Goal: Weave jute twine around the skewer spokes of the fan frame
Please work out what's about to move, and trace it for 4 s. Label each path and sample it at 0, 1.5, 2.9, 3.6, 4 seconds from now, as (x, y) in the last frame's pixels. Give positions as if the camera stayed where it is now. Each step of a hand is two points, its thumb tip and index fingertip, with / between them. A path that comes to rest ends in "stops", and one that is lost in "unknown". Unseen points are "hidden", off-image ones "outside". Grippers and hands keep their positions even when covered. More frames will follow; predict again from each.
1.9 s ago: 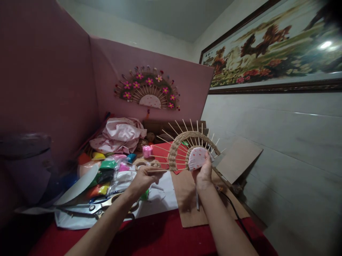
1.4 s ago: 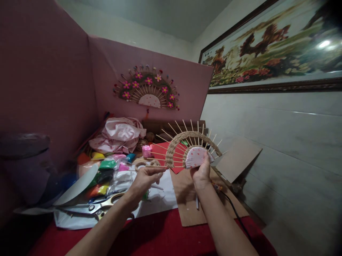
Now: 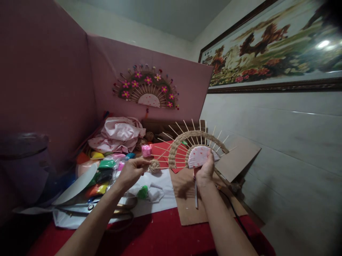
woven skewer fan frame: (196, 146) (184, 148) (187, 150) (188, 150) (181, 151)
jute twine strand: (154, 161) (158, 169) (150, 158) (153, 162) (153, 165)
left hand: (150, 166)/(153, 164) (163, 169)/(163, 167) (144, 160)/(149, 158) (151, 163)/(150, 165) (159, 168)/(156, 170)
right hand: (210, 151)/(204, 150) (197, 151)/(192, 150) (198, 152)/(195, 151) (198, 150)/(196, 150) (192, 152)/(189, 151)

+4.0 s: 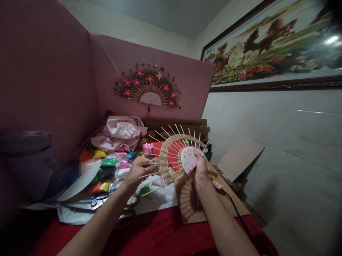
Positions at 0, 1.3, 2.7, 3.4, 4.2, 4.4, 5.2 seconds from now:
woven skewer fan frame: (183, 150) (194, 147) (197, 146) (193, 147) (187, 148) (187, 148) (191, 148)
jute twine strand: (155, 163) (148, 158) (155, 163) (162, 164) (159, 163) (157, 162) (155, 161)
left hand: (161, 166)/(158, 168) (146, 155)/(144, 158) (151, 164)/(152, 166) (159, 170)/(165, 170) (160, 168)/(161, 164) (159, 166)/(160, 162) (153, 163)/(152, 165)
right hand: (194, 150)/(191, 150) (207, 150)/(205, 149) (208, 148)/(207, 148) (205, 149)/(203, 150) (196, 149)/(195, 150) (195, 149)/(195, 150) (200, 149)/(200, 149)

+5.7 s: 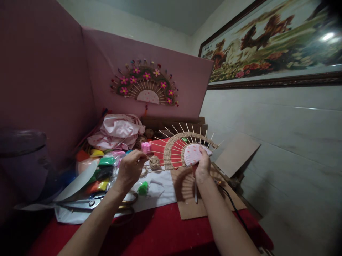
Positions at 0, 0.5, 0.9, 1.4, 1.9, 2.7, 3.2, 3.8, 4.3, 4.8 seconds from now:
woven skewer fan frame: (190, 146) (189, 146) (180, 148) (180, 148) (181, 148) (182, 148) (183, 148) (179, 149) (176, 150) (168, 147)
jute twine strand: (150, 159) (151, 158) (151, 160) (150, 160) (147, 157) (146, 157) (146, 157) (149, 157) (149, 159) (138, 163)
left hand: (147, 157)/(147, 160) (149, 157)/(148, 158) (153, 159)/(153, 159) (153, 158)/(153, 159) (148, 157)/(146, 158) (146, 156)/(142, 159) (143, 155)/(138, 159) (150, 157)/(149, 158) (152, 158)/(151, 160) (152, 164)/(150, 158)
right hand: (200, 148)/(199, 148) (199, 148)/(197, 146) (191, 149)/(190, 148) (191, 148)/(189, 148) (192, 148)/(190, 148) (192, 149)/(191, 148) (194, 148)/(193, 148) (190, 148)/(188, 148) (188, 148)/(186, 148) (180, 150)/(174, 149)

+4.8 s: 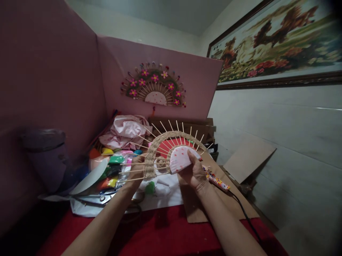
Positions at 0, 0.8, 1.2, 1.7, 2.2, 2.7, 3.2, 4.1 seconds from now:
woven skewer fan frame: (174, 148) (170, 152) (185, 144) stops
jute twine strand: (145, 162) (153, 158) (156, 157) (155, 156) (155, 156) (154, 157) (154, 157) (152, 155)
right hand: (187, 152)/(181, 150) (178, 161)/(174, 156) (186, 156)/(186, 152) stops

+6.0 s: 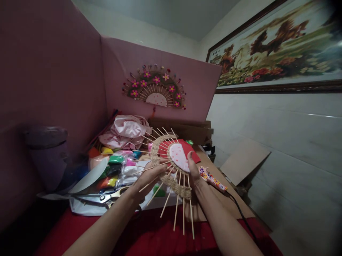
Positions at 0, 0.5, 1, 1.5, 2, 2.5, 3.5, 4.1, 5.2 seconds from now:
woven skewer fan frame: (169, 160) (155, 154) (160, 152) (163, 147) (157, 148) stops
floral-patterned hot glue gun: (209, 177) (209, 177) (209, 177) (209, 177) (209, 177) (209, 177) (208, 174) (217, 164) (190, 176)
left hand: (170, 165)/(175, 160) (156, 157)/(158, 154) (157, 155)/(162, 157) (165, 161)/(164, 152) (145, 152)/(145, 153) (149, 152)/(136, 136) (167, 169)/(168, 170) (167, 169)/(168, 171) (171, 170)/(170, 173)
right hand: (189, 151)/(177, 156) (176, 158)/(172, 165) (174, 163)/(180, 167) (182, 158)/(185, 163) (168, 155)/(171, 161) (171, 158)/(172, 164) (208, 184)/(207, 172) (216, 172)/(217, 172) (188, 183)/(185, 184)

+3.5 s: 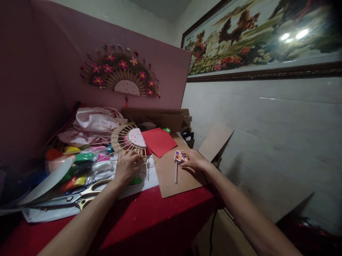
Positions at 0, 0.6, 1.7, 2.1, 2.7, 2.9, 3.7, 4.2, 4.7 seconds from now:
floral-patterned hot glue gun: (181, 157) (186, 146) (162, 161) (164, 160) stops
right hand: (182, 165)/(181, 156) (185, 154)/(187, 153) (160, 168)/(159, 169) (162, 166)/(159, 167) stops

